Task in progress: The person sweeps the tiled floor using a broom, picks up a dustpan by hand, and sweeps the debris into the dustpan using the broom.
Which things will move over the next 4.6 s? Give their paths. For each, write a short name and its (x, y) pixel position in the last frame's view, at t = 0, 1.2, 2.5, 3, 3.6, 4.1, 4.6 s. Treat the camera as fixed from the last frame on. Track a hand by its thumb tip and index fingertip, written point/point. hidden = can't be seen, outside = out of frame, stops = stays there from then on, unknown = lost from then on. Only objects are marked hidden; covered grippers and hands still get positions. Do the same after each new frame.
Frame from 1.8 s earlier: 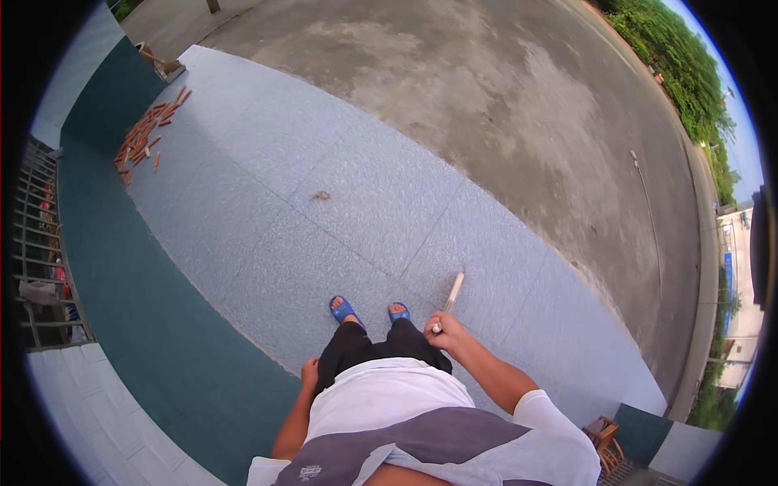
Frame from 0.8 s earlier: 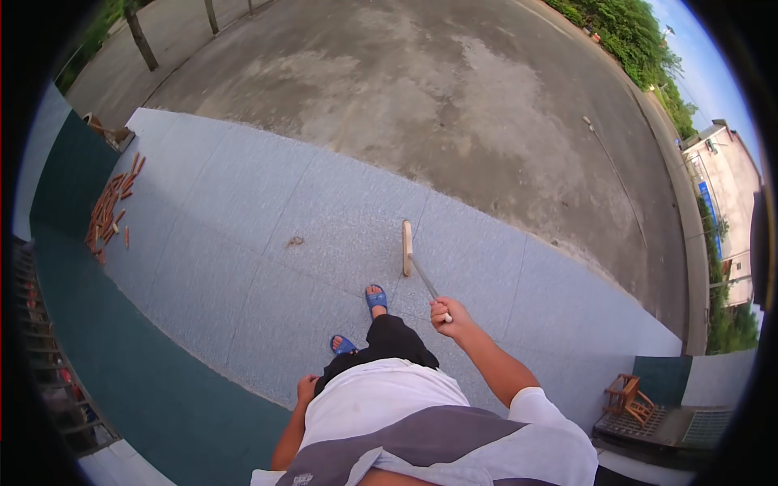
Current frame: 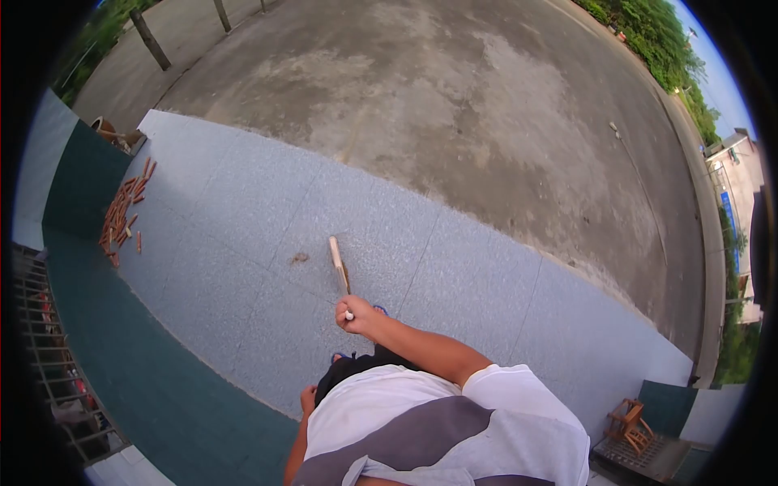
long-handled broom: (339, 264) (340, 229) (365, 180) (320, 158) (364, 157) (298, 161) (342, 181)
left hand: (317, 388)/(317, 388) (308, 366)/(311, 366) (306, 329)/(310, 329) (313, 303)/(317, 302) (325, 308)/(327, 311) (340, 319)/(342, 324) (340, 328)/(342, 330)
right hand: (338, 302)/(345, 304) (329, 276)/(330, 275) (329, 221)/(328, 221) (376, 171)/(372, 174) (337, 183)/(337, 180) (357, 153)/(353, 155) (331, 209)/(332, 206)

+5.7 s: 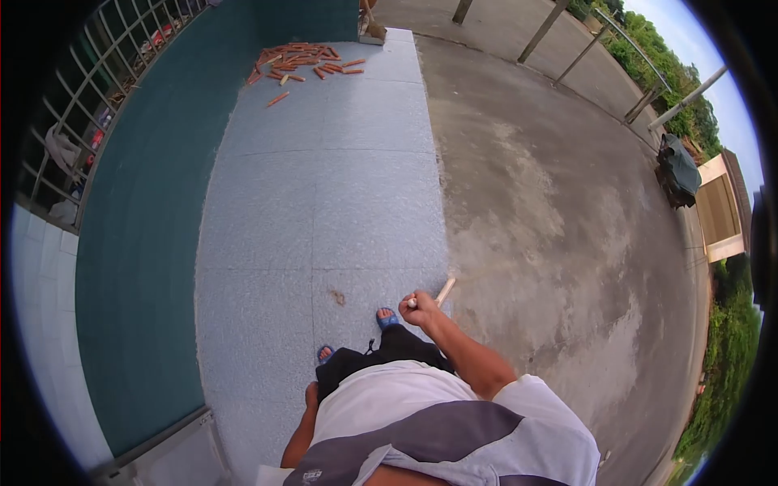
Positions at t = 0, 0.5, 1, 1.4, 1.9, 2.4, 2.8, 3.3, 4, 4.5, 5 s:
long-handled broom: (441, 295) (365, 243) (306, 376) (330, 345) (356, 224) (333, 335) (360, 295) (384, 207) (305, 360) (322, 247) (256, 349)
small clump of brown debris: (338, 298) (338, 298) (338, 298) (338, 298) (361, 202) (371, 175) stops
left hand: (319, 385)/(318, 387) (350, 397)/(349, 398) (386, 416)/(386, 416) (407, 412)/(408, 414) (397, 389)/(397, 391) (397, 391)/(397, 393) (401, 389)/(400, 390) (390, 382)/(392, 382) (382, 396)/(381, 396) (360, 384)/(361, 384) (369, 391)/(371, 392)
right hand: (409, 294)/(413, 293) (400, 288)/(406, 289) (364, 369)/(367, 370) (373, 288)/(373, 298) (403, 229)/(408, 226) (393, 303)/(392, 308) (422, 248)/(420, 257) (419, 244)/(421, 246) (338, 312)/(342, 311) (371, 233)/(371, 236) (307, 336)/(309, 339)

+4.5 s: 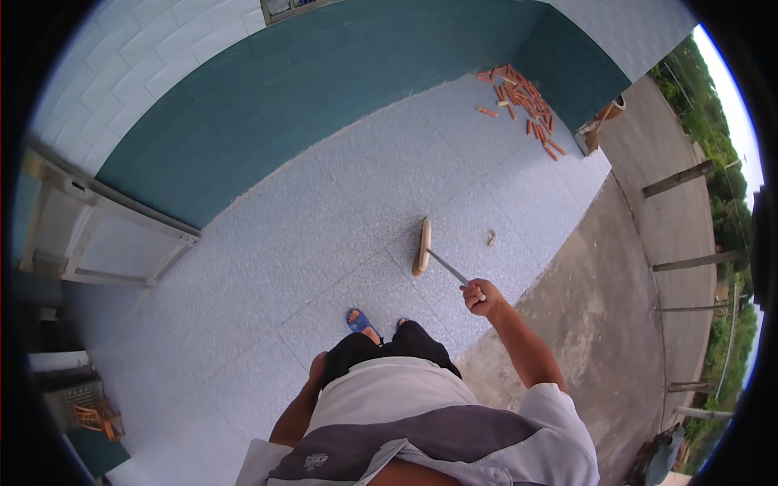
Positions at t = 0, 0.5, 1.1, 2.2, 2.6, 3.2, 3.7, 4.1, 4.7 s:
long-handled broom: (430, 253) (311, 261) (339, 235) (252, 231) (313, 200) (319, 150) (255, 176) (347, 134) (416, 106)
left hand: (332, 359)/(331, 359) (330, 369)/(329, 370) (340, 353)/(339, 354) (311, 316)/(307, 319) (290, 302)/(290, 304) (286, 290)/(285, 293) (284, 280)/(284, 286) (294, 249)/(292, 254) (308, 188)/(304, 195)
right hand: (470, 284)/(468, 286) (357, 298)/(356, 300) (418, 232)/(411, 238) (300, 233)/(299, 237) (393, 203)/(386, 208) (335, 193)/(335, 192) (288, 174)/(294, 173) (412, 158)/(405, 160) (409, 143)/(409, 144)

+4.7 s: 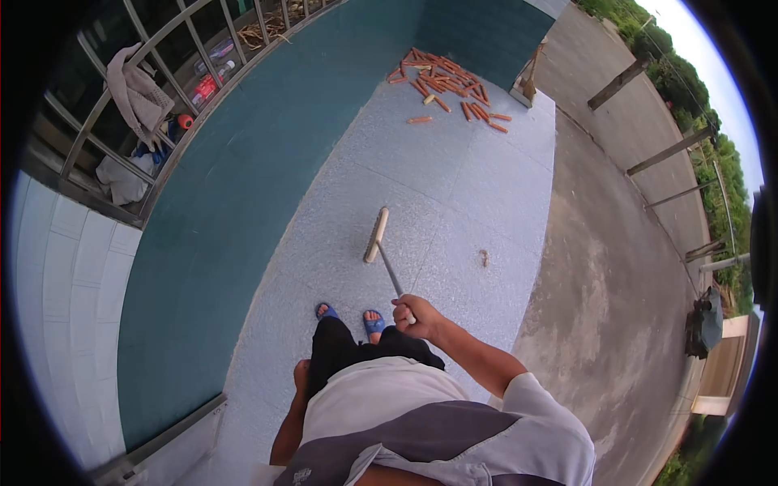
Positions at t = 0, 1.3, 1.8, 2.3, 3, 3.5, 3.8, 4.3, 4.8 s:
long-handled broom: (379, 244) (330, 218) (299, 192) (418, 199) (341, 137) (391, 155) (409, 139) (341, 91) (425, 128)
left hand: (314, 363)/(313, 367) (277, 321)/(277, 324) (274, 327)/(273, 329) (303, 270)/(303, 271) (287, 253)/(285, 258) (283, 220)/(281, 224) (287, 206)/(286, 209) (285, 206)/(283, 209) (319, 184)/(317, 187)
right hand: (399, 302)/(399, 303) (322, 259)/(325, 260) (334, 213)/(338, 216) (458, 243)/(460, 244) (361, 170)/(367, 172) (445, 200)/(438, 199) (408, 168)/(412, 167) (362, 123)/(363, 125) (465, 166)/(462, 164)

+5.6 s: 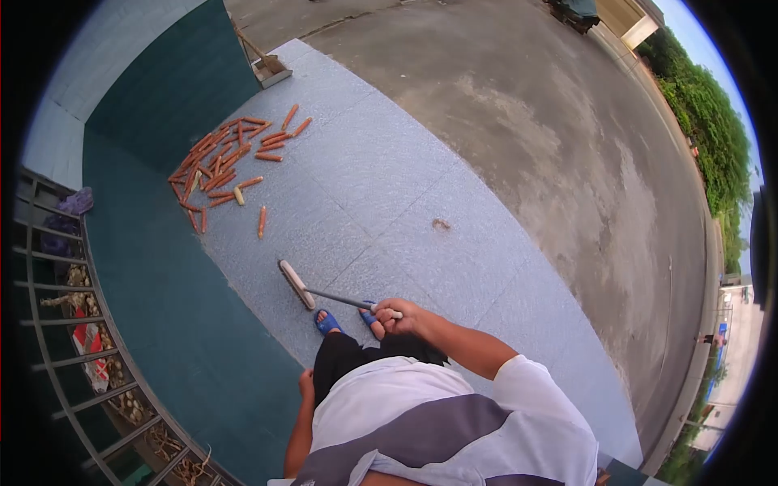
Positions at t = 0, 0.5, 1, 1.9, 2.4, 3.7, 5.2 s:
long-handled broom: (305, 289) (390, 268) (420, 338) (404, 245) (487, 299) (475, 220) (547, 250)
left hand: (315, 372)/(316, 371) (296, 355)/(296, 355) (296, 341)/(293, 340) (290, 321)/(290, 320) (309, 291)/(308, 292) (321, 238)/(319, 239) (350, 231)/(349, 231)
right hand: (377, 308)/(382, 310) (445, 319)/(450, 321) (433, 392)/(435, 396) (382, 278)/(389, 285) (463, 333)/(465, 338) (481, 264)/(480, 264) (523, 247)/(527, 247)

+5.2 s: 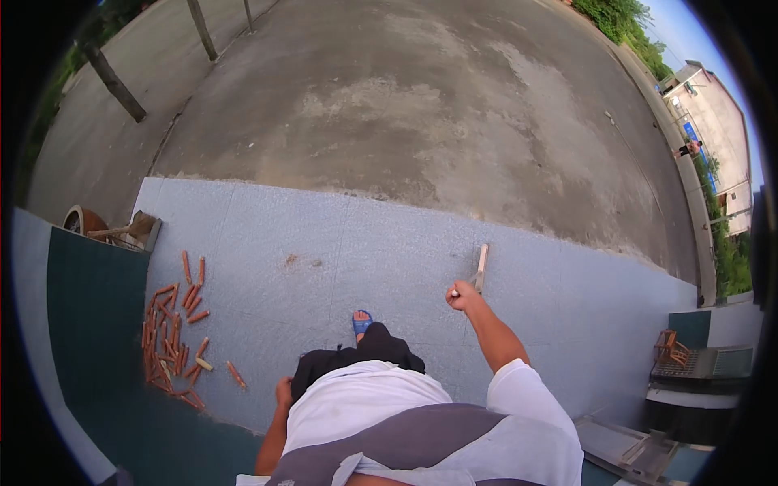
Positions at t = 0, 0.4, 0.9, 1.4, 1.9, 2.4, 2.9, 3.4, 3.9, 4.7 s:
long-handled broom: (479, 272) (354, 242) (327, 224) (336, 227) (248, 301) (229, 414) (183, 386) (143, 335) (129, 325) (120, 335)
left hand: (293, 382)/(293, 380) (299, 389)/(299, 388) (304, 390)/(304, 389) (313, 414)/(317, 416) (314, 412)/(314, 412) (315, 435)/(317, 435) (321, 445)/(325, 446) (251, 430)/(257, 430) (194, 412)/(199, 411) (167, 429)/(172, 431)
right hand: (452, 286)/(456, 285) (334, 306)/(335, 304) (378, 268)/(379, 269) (325, 279)/(325, 277) (329, 336)/(329, 336) (268, 403)/(272, 402) (226, 400)/(228, 399) (160, 347)/(160, 347) (142, 329)/(142, 330) (129, 347)/(128, 347)

